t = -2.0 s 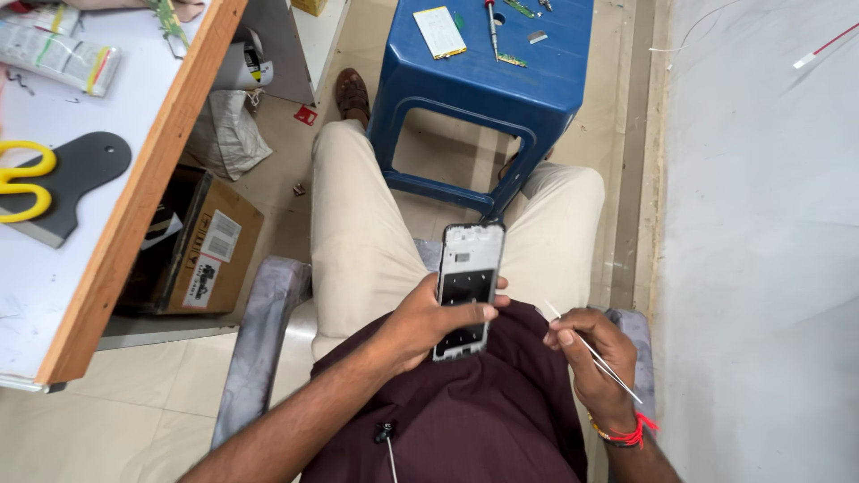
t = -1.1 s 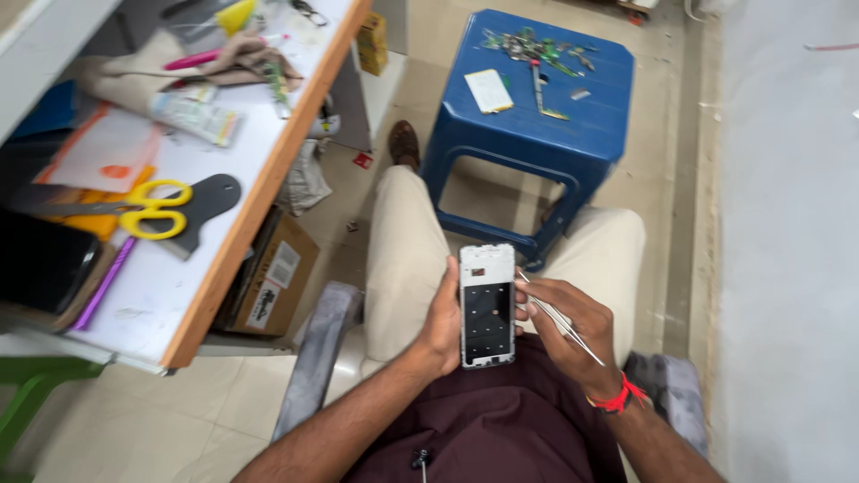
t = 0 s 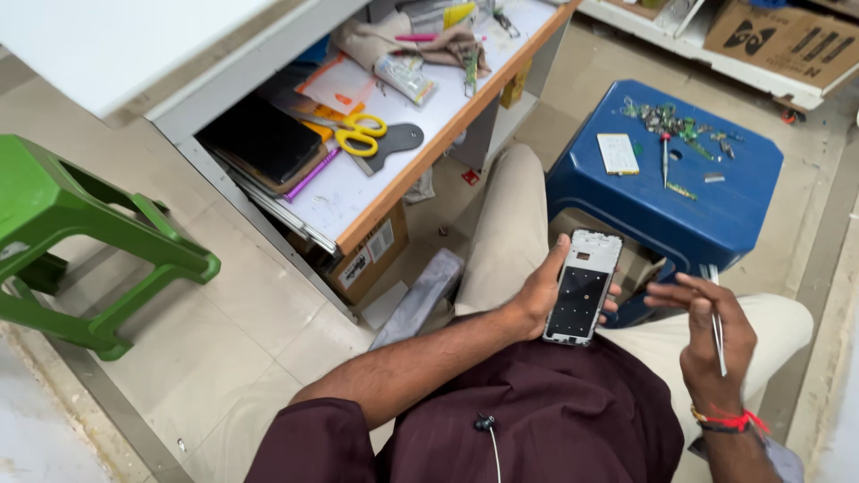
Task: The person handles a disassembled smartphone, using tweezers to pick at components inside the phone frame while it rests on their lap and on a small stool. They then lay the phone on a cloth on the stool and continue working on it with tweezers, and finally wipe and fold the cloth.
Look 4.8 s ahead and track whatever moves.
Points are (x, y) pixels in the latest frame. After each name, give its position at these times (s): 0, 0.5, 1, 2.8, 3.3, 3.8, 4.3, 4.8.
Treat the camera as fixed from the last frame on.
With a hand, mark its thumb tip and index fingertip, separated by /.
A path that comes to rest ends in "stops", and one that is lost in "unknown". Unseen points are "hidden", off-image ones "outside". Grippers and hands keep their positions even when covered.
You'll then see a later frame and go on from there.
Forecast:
disassembled smartphone frame: (582, 287) (564, 266) (574, 287) (542, 218) (537, 224) (531, 230) (526, 236) (687, 275)
metal tweezers: (717, 326) (587, 228) (456, 129) hidden hidden hidden hidden outside
left hand: (557, 236)/(610, 265) (538, 204)/(590, 233) (558, 225)/(601, 257) (527, 182)/(555, 196) unknown
right hand: (700, 297)/(682, 280) (497, 160)/(477, 140) (465, 129)/(457, 115) unknown

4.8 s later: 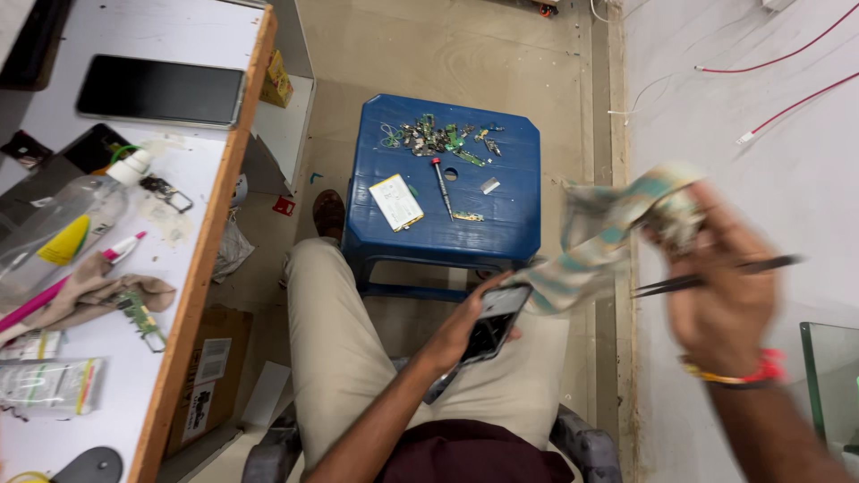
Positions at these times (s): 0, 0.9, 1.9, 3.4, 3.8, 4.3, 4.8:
disassembled smartphone frame: (491, 326) (493, 252) (494, 179) (440, 235) (442, 230) (483, 224) (486, 232)
metal tweezers: (718, 275) (589, 316) (593, 316) hidden hidden hidden hidden
teal striped cloth: (617, 231) (576, 279) (584, 278) (500, 235) (495, 234) (489, 238) (489, 238)
left hand: (468, 295)/(506, 287) (510, 254)/(468, 252) (534, 148)/(504, 182) (413, 197)/(456, 216) (407, 195)/(461, 203) (442, 203)/(476, 192) (487, 253)/(480, 200)
right hand: (701, 240)/(695, 198) (585, 287)/(595, 272) (595, 291)/(611, 270) (490, 270)/(474, 244) (491, 254)/(489, 225) (510, 253)/(504, 247) (515, 229)/(514, 210)

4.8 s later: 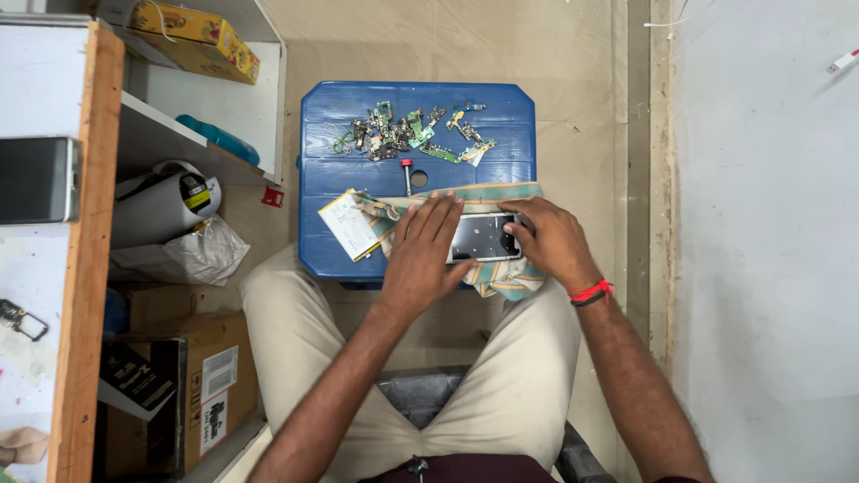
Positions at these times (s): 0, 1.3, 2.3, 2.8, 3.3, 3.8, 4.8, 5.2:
metal tweezers: hidden (544, 259) (535, 258) (525, 259) (529, 258) (534, 260) (533, 264) (542, 263)
left hand: (472, 264)/(456, 202) (478, 270)/(463, 214) stops
right hand: (508, 227)/(506, 203) (527, 247)/(533, 231) (521, 248)/(529, 233) (515, 247)/(516, 232) (518, 246)/(519, 230) (520, 245)/(521, 232) (522, 240)/(522, 228) (526, 240)/(527, 229)

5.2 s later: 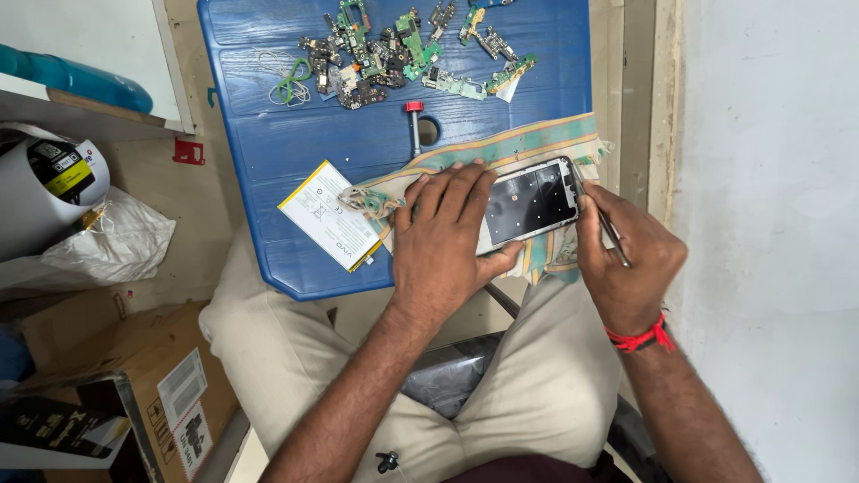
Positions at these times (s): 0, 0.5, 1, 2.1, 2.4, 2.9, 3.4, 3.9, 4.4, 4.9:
metal tweezers: (605, 225) (603, 225) (611, 234) (584, 284) (564, 280) (332, 121) (284, 136) (327, 144) stops
left hand: (517, 247)/(488, 172) (515, 249)/(488, 175) (532, 247)/(514, 178) (290, 140)/(284, 130) (290, 132)/(293, 105) (291, 141)/(270, 98) (290, 137)/(287, 112) (83, 170)/(41, 84) (140, 99)/(159, 84) (78, 127)/(5, 49)
right hand: (586, 198)/(589, 183) (582, 200)/(586, 184) (595, 228)/(605, 204) (560, 279)/(566, 252) (539, 272)/(545, 246) (349, 111)/(333, 96) (292, 132)/(265, 98) outside outside unknown

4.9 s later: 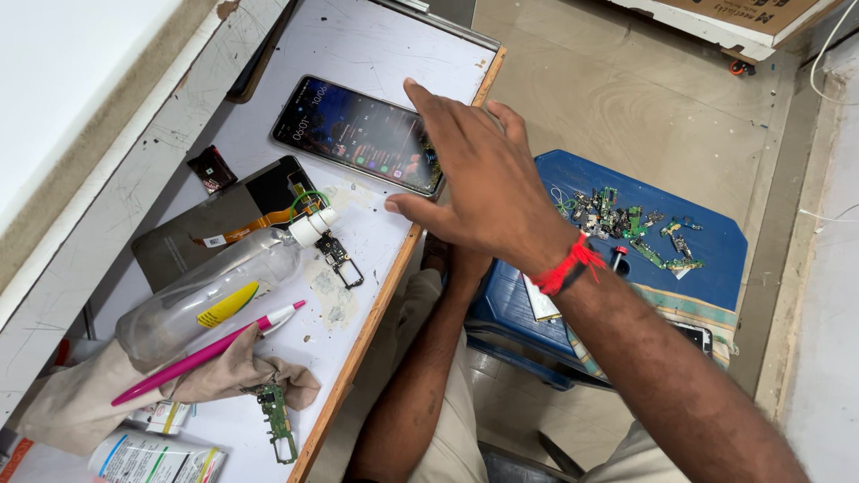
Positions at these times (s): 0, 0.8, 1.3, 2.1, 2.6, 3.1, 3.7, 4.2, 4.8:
disassembled smartphone frame: (690, 338) (690, 338) (690, 338) (699, 352) (711, 391) (655, 438) (600, 414) (569, 428) outside
teal striped cloth: (685, 319) (685, 319) (685, 319) (711, 387) (764, 390) outside outside outside outside
left hand: (505, 191)/(485, 153) (418, 212)/(465, 189) (603, 362)/(609, 335) (658, 373)/(677, 312) (669, 410)/(663, 312) (623, 465)/(644, 357) (546, 419)/(610, 366) (565, 437)/(554, 374) outside
right hand: (391, 207)/(414, 85) (829, 450)/(840, 398) (688, 400)/(717, 377) (694, 391)/(698, 390) (778, 414)/(747, 355) (829, 480)/(772, 394) outside outside outside

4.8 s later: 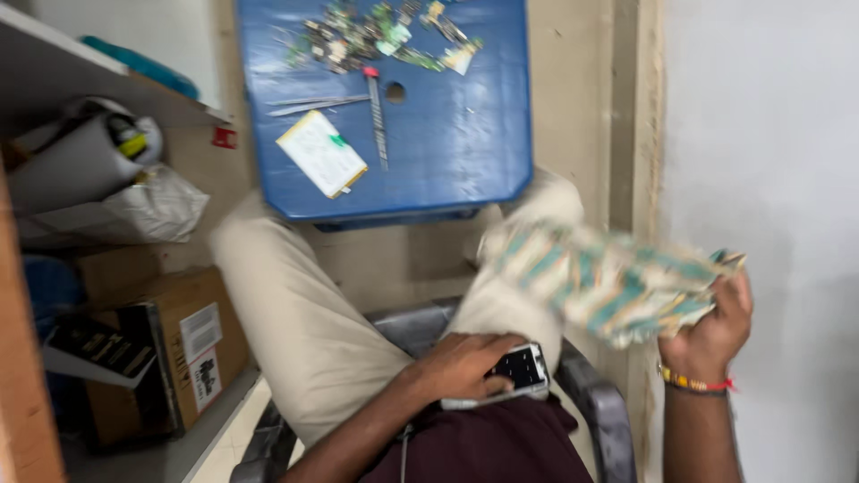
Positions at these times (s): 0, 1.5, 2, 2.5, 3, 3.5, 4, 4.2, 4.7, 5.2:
teal striped cloth: (611, 279) (553, 255) (557, 259) (527, 269) (526, 263) (548, 261) (506, 280) (511, 295) (514, 284) (517, 287)
left hand: (506, 387)/(520, 340) (514, 296)/(511, 262) (565, 318)/(561, 255) (486, 296)/(463, 255) (460, 265)/(467, 273) (464, 243)/(471, 242) (157, 313)/(143, 236) (311, 283)/(301, 245) (407, 293)/(383, 263) (479, 246)/(485, 225)
right hand: (710, 276)/(703, 278) (654, 295)/(645, 280) (600, 318)/(603, 332) (578, 317)/(580, 313) (609, 319)/(611, 321) (682, 302)/(692, 291) outside (787, 281)/(773, 292) (634, 281)/(628, 282) (561, 267)/(566, 251)

